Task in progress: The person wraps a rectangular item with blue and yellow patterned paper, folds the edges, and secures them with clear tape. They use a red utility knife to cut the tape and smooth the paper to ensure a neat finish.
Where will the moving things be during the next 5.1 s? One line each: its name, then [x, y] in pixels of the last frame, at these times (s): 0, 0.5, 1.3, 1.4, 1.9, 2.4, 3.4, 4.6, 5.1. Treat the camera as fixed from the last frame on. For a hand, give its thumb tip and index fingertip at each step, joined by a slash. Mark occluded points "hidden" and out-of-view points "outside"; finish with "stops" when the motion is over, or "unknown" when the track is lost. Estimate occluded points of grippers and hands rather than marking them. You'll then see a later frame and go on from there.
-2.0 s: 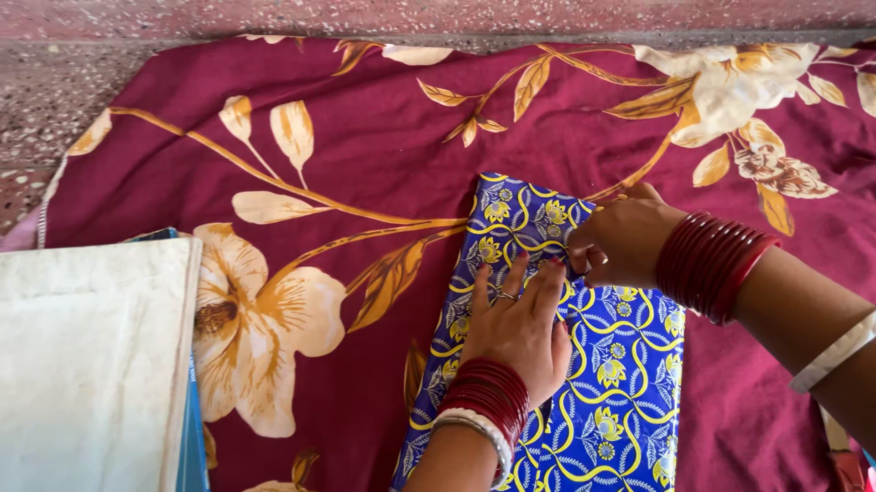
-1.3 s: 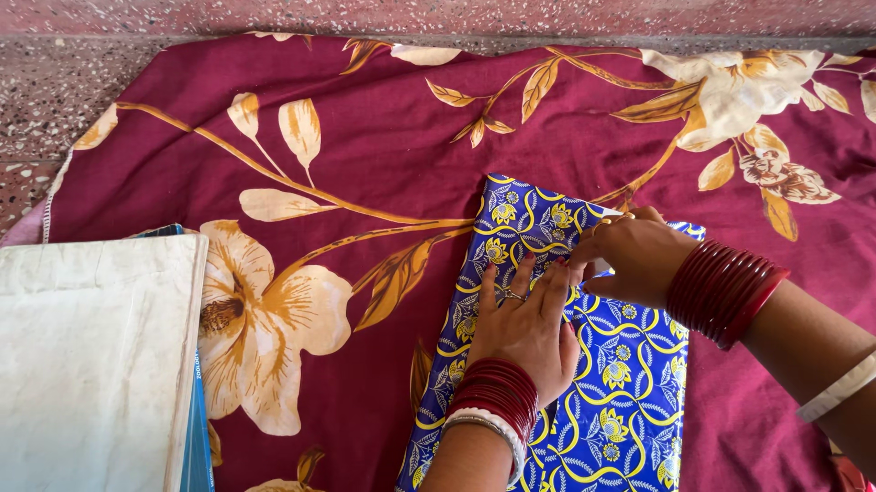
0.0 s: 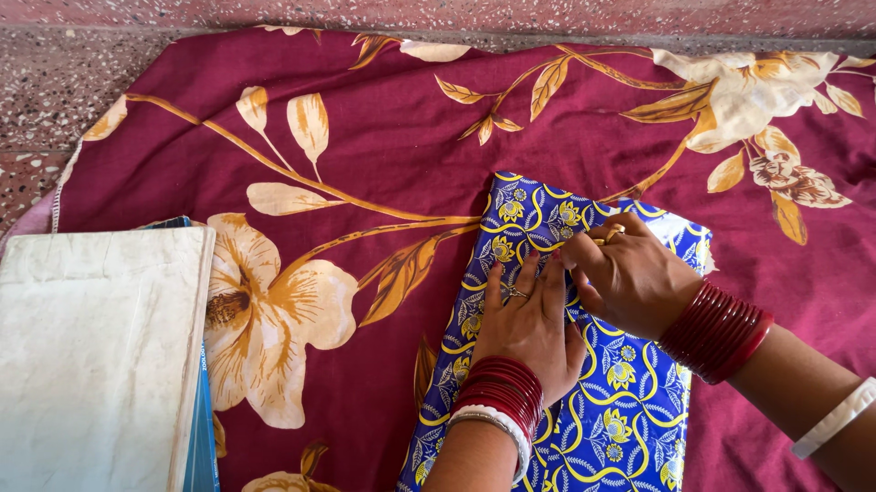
right hand: [582, 279]/[573, 255] [588, 284]/[576, 249] [582, 285]/[577, 264] [586, 291]/[584, 269] [582, 278]/[572, 252] [591, 291]/[583, 273] [593, 294]/[592, 281] [597, 301]/[598, 288] [602, 297]/[599, 278]

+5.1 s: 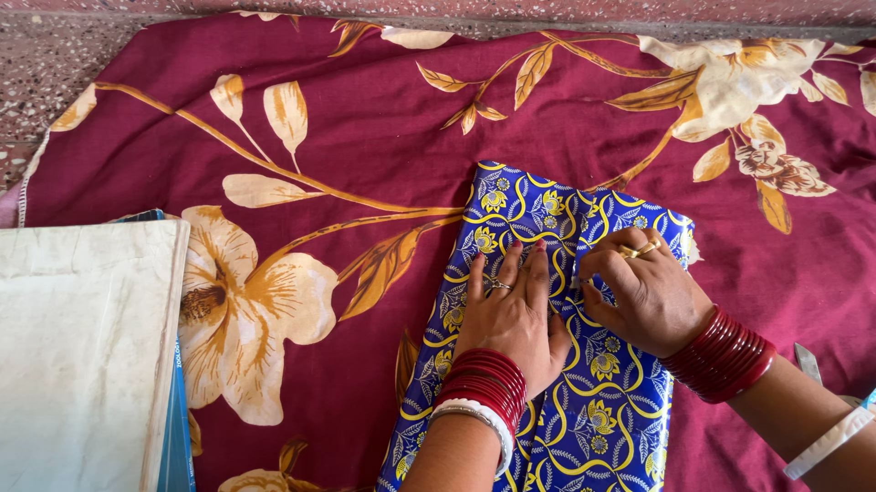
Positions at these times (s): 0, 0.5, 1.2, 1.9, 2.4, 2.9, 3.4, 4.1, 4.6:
book wrapped in blue and yellow patterned paper: [545, 348] [552, 356] [558, 352] [576, 357] [576, 353] [577, 359] [576, 356] [586, 352] [586, 350]
left hand: [556, 317]/[537, 242] [555, 309]/[547, 249] [520, 479]/[535, 391] [544, 343]/[532, 272] [574, 339]/[559, 258] [593, 338]/[570, 250] outside [514, 488]/[563, 402] [547, 331]/[595, 294]
right hand: [588, 289]/[585, 269] [665, 352]/[695, 312] [605, 479]/[571, 436] [601, 402]/[593, 350] [603, 361]/[596, 313] [585, 375]/[587, 318] [589, 368]/[581, 318] [600, 386]/[608, 324] [618, 364]/[639, 315]

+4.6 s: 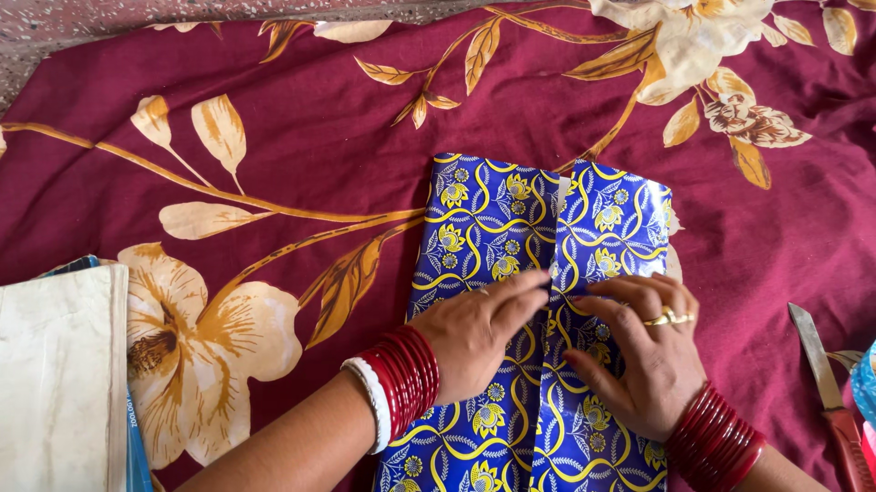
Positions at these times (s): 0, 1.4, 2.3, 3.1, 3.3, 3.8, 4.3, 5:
book wrapped in blue and yellow patterned paper: [538, 343] [531, 340] [535, 336] [533, 336] [532, 337] [536, 341] [534, 350] [505, 339]
left hand: [499, 328]/[541, 284] [546, 388]/[542, 256] [548, 367]/[564, 294] [545, 368]/[546, 314] [545, 369]/[544, 315] [545, 374]/[546, 317] [440, 289]/[393, 244] [413, 278]/[384, 258]
right hand: [571, 352]/[585, 301] [582, 420]/[571, 367] [559, 333]/[547, 280] [576, 295]/[542, 267] [578, 296]/[538, 262] [562, 289]/[544, 241] [683, 348]/[688, 306] [630, 407]/[606, 399]

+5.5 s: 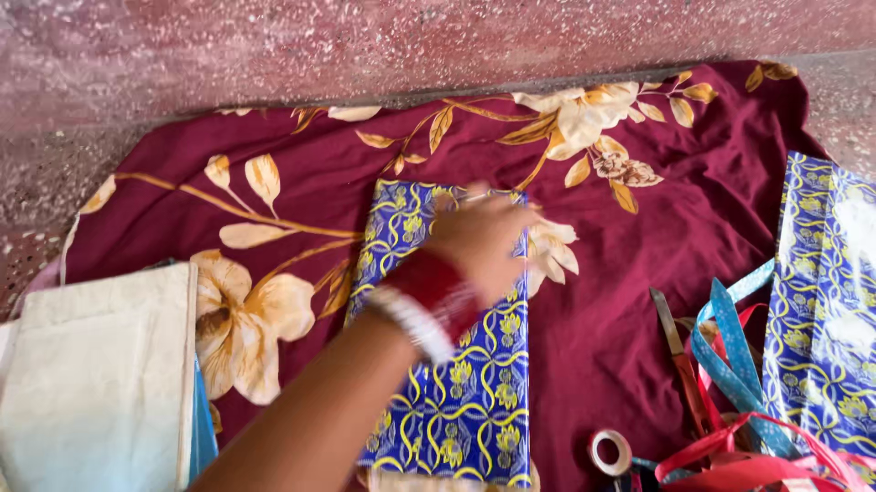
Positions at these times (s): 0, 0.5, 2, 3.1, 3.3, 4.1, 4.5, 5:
book wrapped in blue and yellow patterned paper: [445, 325] [448, 308] [456, 315] [455, 320] stops
left hand: [533, 262]/[531, 218] [351, 359]/[328, 349] [380, 441]/[367, 431] [379, 435]/[370, 443] [360, 434]/[361, 424] [369, 426]/[370, 422] [374, 422]/[364, 417] [368, 423]/[376, 422]
right hand: [572, 411]/[557, 407] [550, 326]/[535, 319] [412, 458]/[384, 429] outside/[386, 433] outside/[386, 437] [407, 455]/[417, 450] [414, 444]/[426, 451] [388, 481]/[402, 456]

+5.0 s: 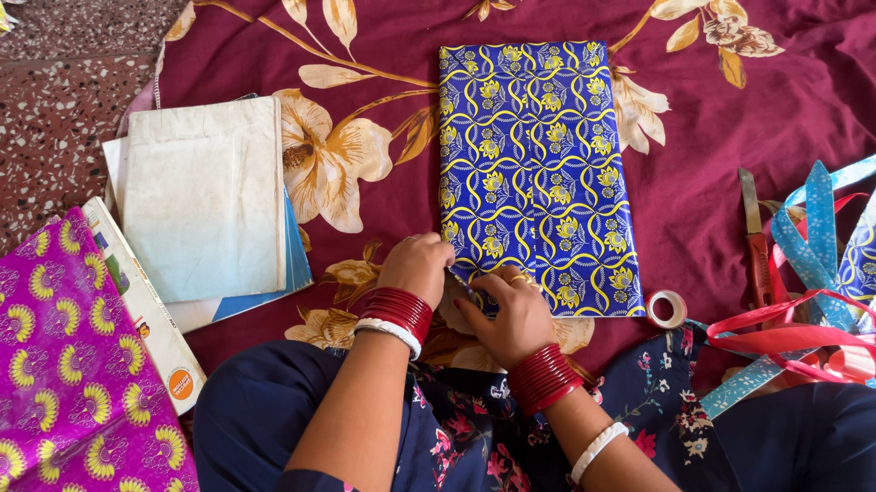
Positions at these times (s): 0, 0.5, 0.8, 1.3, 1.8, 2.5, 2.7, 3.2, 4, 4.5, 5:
book wrapped in blue and yellow patterned paper: [532, 175] [530, 173] [534, 174] [534, 173] [531, 174] [534, 174] [531, 176] [534, 178] [532, 178] [530, 178] [515, 175]
left hand: [439, 263]/[446, 263] [444, 268]/[439, 273] [441, 260]/[445, 261] [437, 258]/[442, 247] [456, 276]/[430, 257] [464, 275]/[433, 253] [464, 278]/[433, 250] [466, 279]/[433, 248] [447, 275]/[413, 258] [489, 273]/[491, 261] [595, 337]/[608, 275]
right hand: [461, 303]/[474, 286] [467, 307]/[472, 294] [473, 294]/[480, 289] [479, 294]/[486, 298] [478, 298]/[490, 302] [481, 300]/[492, 308] [482, 293]/[497, 299] [468, 293]/[500, 286] [471, 323]/[496, 288] [522, 305]/[539, 283] [638, 250]/[638, 234]

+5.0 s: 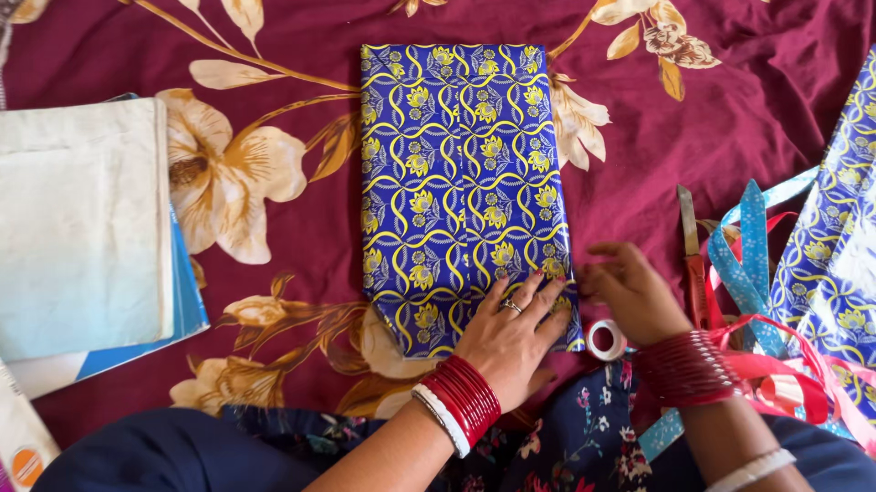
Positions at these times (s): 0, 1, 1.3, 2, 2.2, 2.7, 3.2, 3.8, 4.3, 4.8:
left hand: [548, 375]/[563, 309] [553, 351]/[559, 312] [547, 342]/[556, 310] [559, 348]/[553, 291] [552, 341]/[553, 293] [550, 330]/[560, 310] [553, 332]/[561, 316] [552, 349]/[566, 310] [550, 344]/[561, 313] [544, 358]/[551, 330]
right hand: [591, 273]/[591, 254] [589, 278]/[591, 256] [585, 287]/[589, 259] [585, 287]/[584, 260] [584, 292]/[584, 261] [581, 307]/[601, 276] [580, 331]/[604, 300] [581, 338]/[593, 309] [583, 339]/[590, 312] [577, 339]/[587, 313]

